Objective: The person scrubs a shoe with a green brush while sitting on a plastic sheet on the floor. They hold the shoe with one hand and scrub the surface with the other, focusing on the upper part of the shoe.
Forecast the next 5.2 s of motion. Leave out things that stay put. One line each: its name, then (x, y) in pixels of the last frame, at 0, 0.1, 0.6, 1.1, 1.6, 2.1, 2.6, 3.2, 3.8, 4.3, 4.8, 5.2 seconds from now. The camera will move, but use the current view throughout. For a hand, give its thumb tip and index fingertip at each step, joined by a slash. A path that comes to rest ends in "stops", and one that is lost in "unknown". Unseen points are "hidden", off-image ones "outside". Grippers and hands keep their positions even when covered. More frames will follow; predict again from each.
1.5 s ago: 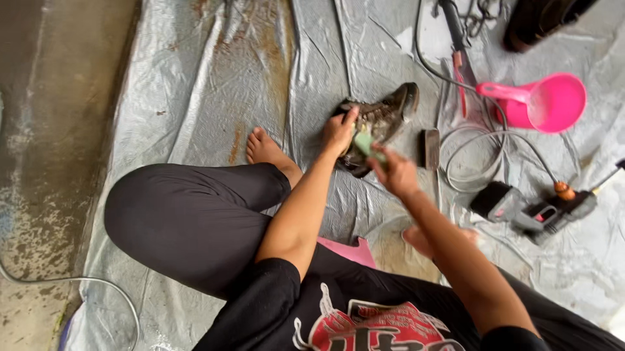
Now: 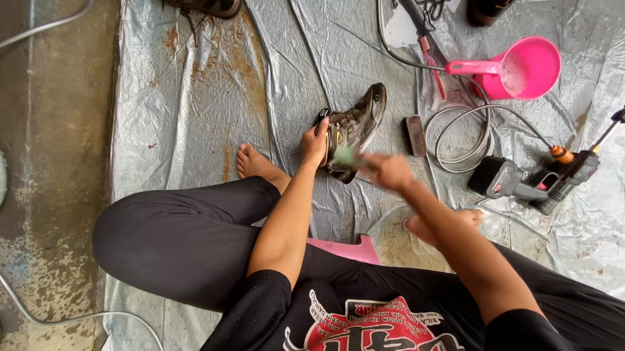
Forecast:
brown hiking boot: (353, 131) (352, 136) (355, 130) (353, 131) (352, 133) (364, 135) (372, 137) (371, 124) (369, 124) (365, 140) (367, 124) (368, 130)
green scrub brush: (350, 158) (378, 116) (350, 159) (360, 155) (395, 107) (478, 91) (423, 114) (364, 138) (360, 138) (385, 128) (358, 132) (361, 146)
left hand: (331, 118)/(332, 130) (330, 119)/(332, 130) (330, 118)/(333, 131) (330, 122)/(331, 135) (329, 121)/(333, 136) (346, 133)/(353, 140) (363, 137)/(365, 149) (354, 134)/(362, 141) (345, 122)/(361, 137) (348, 120)/(366, 136) (368, 135)/(366, 140) (352, 127)/(354, 140)
right hand: (359, 177)/(363, 166) (375, 133)/(378, 120) (356, 175)/(360, 166) (375, 172)/(372, 160) (393, 123)/(399, 111) (465, 108)/(493, 88) (503, 67)/(504, 79) (360, 158)/(367, 139) (362, 157)/(368, 144) (385, 144)/(388, 130) (359, 152)/(367, 139) (363, 161)/(363, 149)

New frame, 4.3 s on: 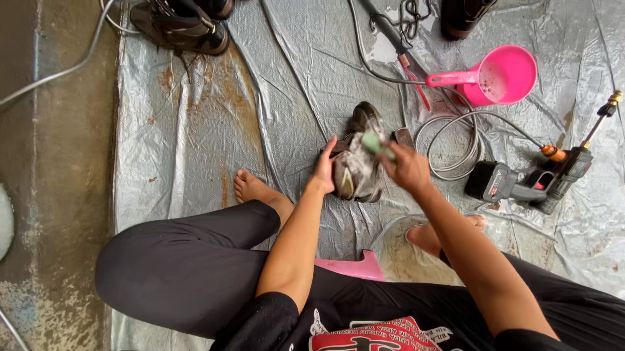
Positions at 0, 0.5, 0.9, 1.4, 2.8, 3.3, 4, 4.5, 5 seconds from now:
brown hiking boot: (358, 158) (360, 143) (361, 148) (366, 154) (352, 108) (377, 100) (379, 120) (406, 138) (388, 137)
green scrub brush: (376, 145) (351, 151) (355, 164) (379, 142) (403, 120) (457, 119) (448, 127) (489, 99) (438, 83)
left hand: (340, 141)/(359, 154) (361, 153)/(360, 157) (345, 147)/(348, 159) (364, 144)/(374, 154) (340, 114)/(354, 104) (361, 106)/(380, 101) (357, 80)/(359, 86) (337, 102)/(359, 126) (355, 137)/(360, 140)
right hand: (377, 160)/(380, 147) (353, 170)/(360, 157) (358, 178)/(357, 167) (373, 156)/(380, 145) (396, 143)/(409, 127) (429, 118)/(439, 122) (422, 133)/(428, 133) (455, 117)/(461, 111) (426, 104)/(449, 80)

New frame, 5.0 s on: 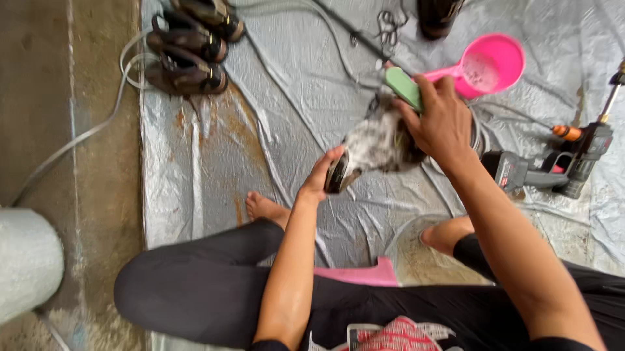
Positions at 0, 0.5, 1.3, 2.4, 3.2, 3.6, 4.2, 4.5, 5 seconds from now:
brown hiking boot: (376, 144) (353, 152) (341, 152) (346, 146) stops
green scrub brush: (404, 88) (358, 161) (351, 131) (377, 139) (370, 138) (356, 150) (355, 154) (355, 151) (381, 130)
left hand: (341, 149)/(352, 151) (333, 155)/(342, 169) (321, 148)/(337, 172) (323, 161)/(324, 136) (326, 158)/(328, 137) (320, 154)/(320, 134) stops
right hand: (396, 109)/(416, 83) (363, 171)/(364, 164) (348, 145)/(356, 133) (374, 156)/(378, 143) (366, 146)/(371, 133) (358, 161)/(359, 148) (358, 165)/(356, 149) (360, 163)/(360, 147) (377, 139)/(382, 124)

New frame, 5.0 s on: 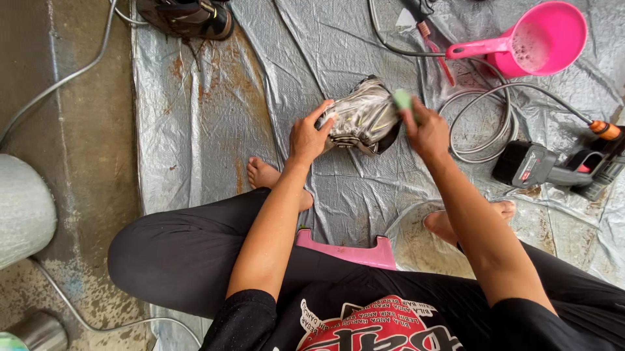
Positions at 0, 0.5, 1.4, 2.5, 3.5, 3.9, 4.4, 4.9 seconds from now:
brown hiking boot: (361, 117) (363, 114) (366, 113) (376, 111) (375, 121) (373, 123) (380, 116) (370, 124)
green scrub brush: (404, 103) (374, 139) (379, 134) (439, 75) (398, 88) (396, 86) (349, 130) (390, 92)
left hand: (332, 128)/(333, 105) (333, 127)/(335, 104) (337, 125)/(336, 104) (345, 120)/(344, 102) (350, 142)/(348, 119) (349, 145)/(347, 123) (351, 141)/(344, 133) (351, 146)/(344, 128)
right hand: (398, 114)/(406, 96) (377, 152)/(376, 134) (381, 149)/(383, 133) (437, 100)/(436, 95) (390, 100)/(401, 95) (385, 96)/(396, 86) (349, 143)/(351, 124) (386, 104)/(396, 89)

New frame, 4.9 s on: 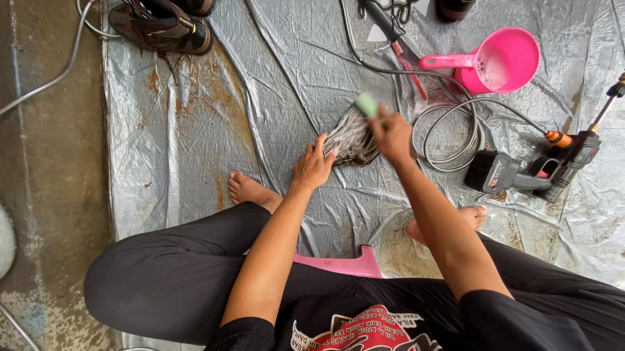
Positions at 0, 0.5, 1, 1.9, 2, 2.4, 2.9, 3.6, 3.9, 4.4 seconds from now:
brown hiking boot: (352, 137) (349, 136) (354, 133) (352, 136) (357, 131) (341, 148) (346, 149) (348, 118) (342, 131) (345, 135)
green scrub brush: (369, 106) (358, 112) (345, 130) (368, 128) (361, 157) (372, 106) (323, 104) (337, 161) (335, 146) (332, 127)
left hand: (334, 158)/(326, 141) (337, 160)/(326, 143) (332, 149)/(325, 137) (337, 152)/(324, 140) (342, 145)/(323, 141) (339, 168)/(338, 174) (347, 173)/(316, 147) (250, 145)/(253, 151) (320, 128)/(319, 128) (333, 146)/(315, 124)
right hand: (366, 118)/(375, 104) (355, 127)/(358, 116) (364, 153)/(362, 138) (364, 146)/(369, 131) (359, 173)/(362, 157) (345, 127)/(355, 123) (313, 130)/(315, 120) (341, 173)/(338, 156) (334, 160)/(337, 143) (331, 145)/(338, 127)

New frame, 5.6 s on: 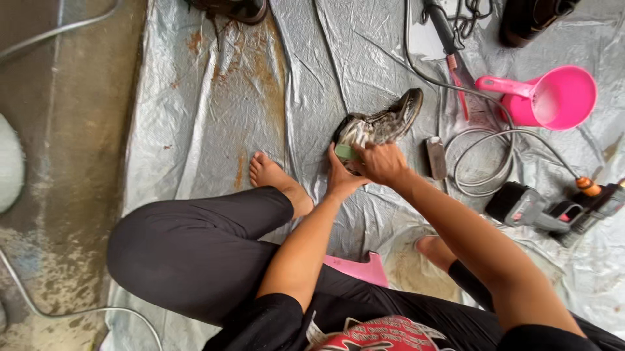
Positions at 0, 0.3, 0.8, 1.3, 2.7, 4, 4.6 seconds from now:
brown hiking boot: (374, 129) (390, 119) (394, 122) (408, 123) (402, 117) (389, 131) (387, 132)
green scrub brush: (348, 152) (374, 125) (394, 100) (546, 66) (384, 117) (394, 109) (405, 136)
left hand: (381, 181)/(334, 144) (381, 170)/(350, 117) (390, 167)/(363, 105) (384, 166)/(385, 101) (396, 168)/(367, 106) (381, 176)/(363, 113) (381, 173)/(357, 110)
right hand: (356, 166)/(354, 151) (380, 145)/(384, 129) (394, 117)/(400, 103) (524, 87)/(535, 85) (380, 134)/(389, 120) (388, 120)/(393, 116) (396, 151)/(404, 142)

